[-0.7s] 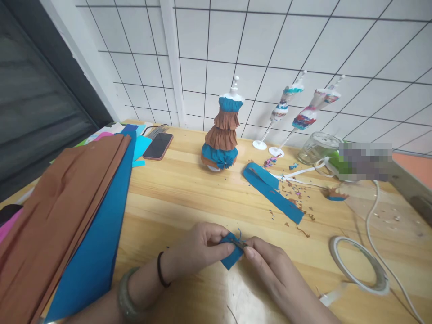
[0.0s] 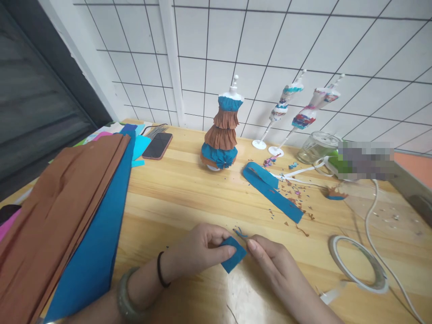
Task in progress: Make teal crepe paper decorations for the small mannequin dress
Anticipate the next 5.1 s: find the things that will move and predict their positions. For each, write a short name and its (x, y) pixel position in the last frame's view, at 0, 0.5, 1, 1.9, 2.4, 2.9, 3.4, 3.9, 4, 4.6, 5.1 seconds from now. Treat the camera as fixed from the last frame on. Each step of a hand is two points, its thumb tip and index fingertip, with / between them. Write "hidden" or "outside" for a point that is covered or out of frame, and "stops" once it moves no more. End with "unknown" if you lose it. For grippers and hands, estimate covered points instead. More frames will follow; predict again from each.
small teal crepe paper piece: (234, 254) (231, 249) (228, 242) (239, 239) (236, 245) (226, 295) (231, 298) (230, 298) (229, 299) (231, 300) (230, 291)
black and yellow thread snips: (246, 239) (306, 216) (262, 233) (265, 229) (260, 235) (246, 257) (244, 258) (243, 258) (243, 258) (243, 260) (246, 254)
thin teal paper sliver: hidden hidden hidden hidden hidden hidden (218, 206) (214, 206) (210, 198) (210, 215) (214, 206)
left hand: (236, 252)/(241, 258) (234, 247)/(239, 250) (233, 240)/(234, 245) (233, 244)/(234, 225) (236, 242)/(239, 238) (234, 244)/(241, 246) (215, 209)/(217, 207) (215, 208)/(213, 213) (214, 212)/(214, 197) (201, 198)/(200, 191) (205, 199)/(209, 186)
right hand: (247, 240)/(255, 265) (308, 207)/(301, 204) (260, 232)/(254, 245) (247, 235)/(248, 246) (242, 241)/(247, 253) (237, 280)/(240, 282) (238, 283)/(245, 282) (238, 282)/(244, 282) (237, 283)/(244, 283) (237, 284)/(244, 286) (239, 276)/(245, 277)

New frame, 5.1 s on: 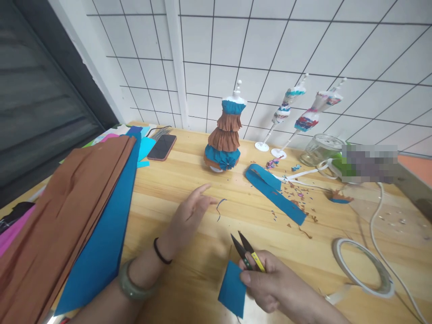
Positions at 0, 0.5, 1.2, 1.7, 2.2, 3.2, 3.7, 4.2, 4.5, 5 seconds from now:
small teal crepe paper piece: (233, 289) (233, 274) (235, 239) (229, 228) (237, 247) (231, 233) stops
black and yellow thread snips: (248, 253) (252, 247) (262, 233) (262, 236) (262, 239) (247, 236) (242, 244) stops
left hand: (208, 199)/(212, 186) (217, 209)/(221, 191) (241, 250)/(243, 238) (235, 236)/(233, 237) (238, 242)/(237, 254) (233, 234)/(228, 229) (237, 240)/(228, 226) (236, 239)/(232, 226) stops
right hand: (241, 274)/(247, 276) (242, 261)/(251, 272) (241, 240)/(245, 247) unknown

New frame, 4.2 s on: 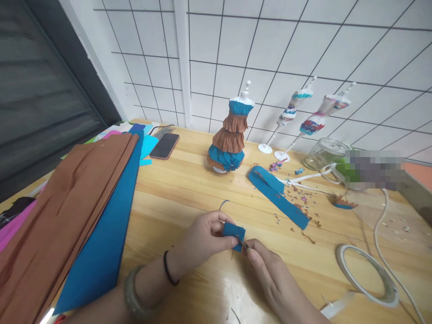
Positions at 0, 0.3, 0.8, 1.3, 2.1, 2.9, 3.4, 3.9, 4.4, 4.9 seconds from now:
left hand: (241, 242)/(235, 229) (241, 243)/(236, 230) (241, 245)/(235, 230) (238, 248)/(236, 230) (237, 251)/(237, 232) (236, 252)/(238, 233) (237, 246)/(237, 229) (235, 248)/(237, 227) stops

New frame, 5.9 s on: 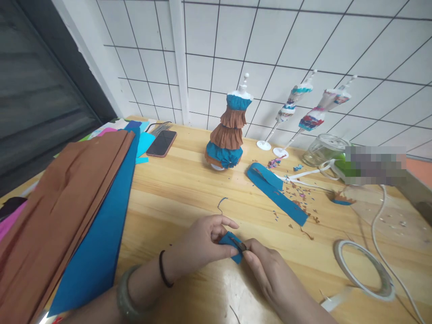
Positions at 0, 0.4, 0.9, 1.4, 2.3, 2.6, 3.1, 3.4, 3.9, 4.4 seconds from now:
left hand: (239, 255)/(239, 230) (236, 246)/(236, 224) (240, 248)/(237, 225) (241, 249)/(240, 228) (241, 249)/(241, 232) (241, 250)/(241, 232) (241, 251)/(241, 232) (241, 250)/(240, 239) stops

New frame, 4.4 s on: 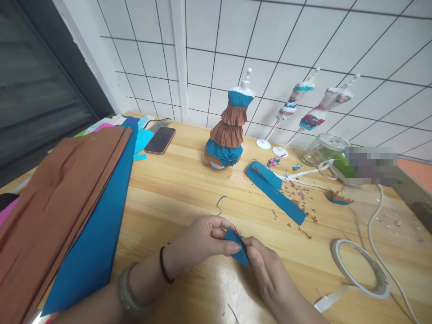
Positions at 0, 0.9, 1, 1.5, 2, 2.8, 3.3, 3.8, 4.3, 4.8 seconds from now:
left hand: (241, 250)/(241, 237) (238, 246)/(238, 241) (239, 246)/(239, 242) (239, 246)/(241, 247) (239, 244)/(241, 247) (236, 235)/(237, 240) (239, 241)/(237, 243) (238, 242)/(237, 244) (237, 242)/(236, 246) (236, 247)/(235, 247)
right hand: (247, 247)/(238, 261) (248, 248)/(245, 266) (248, 248)/(245, 266) (248, 247)/(245, 266) (249, 247)/(245, 265) (247, 246)/(247, 266) (246, 247)/(248, 268) (246, 246)/(244, 266) (247, 249)/(247, 270) (246, 248)/(244, 268)

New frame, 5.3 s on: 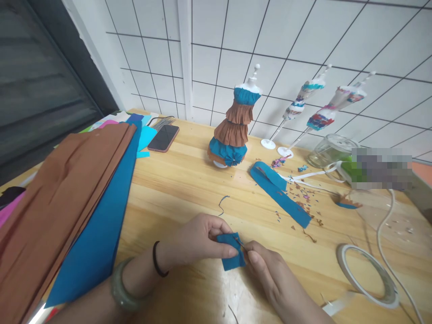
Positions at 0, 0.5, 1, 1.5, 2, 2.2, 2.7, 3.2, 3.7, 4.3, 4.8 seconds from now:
small teal crepe paper piece: (232, 251) (230, 250) (230, 248) (230, 245) (229, 242) (229, 241) (229, 239) (228, 239) (228, 239) (226, 237) (228, 234)
left hand: (238, 254)/(237, 248) (237, 258)/(235, 250) (235, 256)/(235, 249) (234, 253)/(232, 252) (234, 248)/(236, 252) (234, 247)/(235, 250) (234, 245)/(234, 249) (234, 245)/(234, 250) (234, 244)/(234, 247) (233, 247)/(235, 240) (232, 248)/(233, 228)

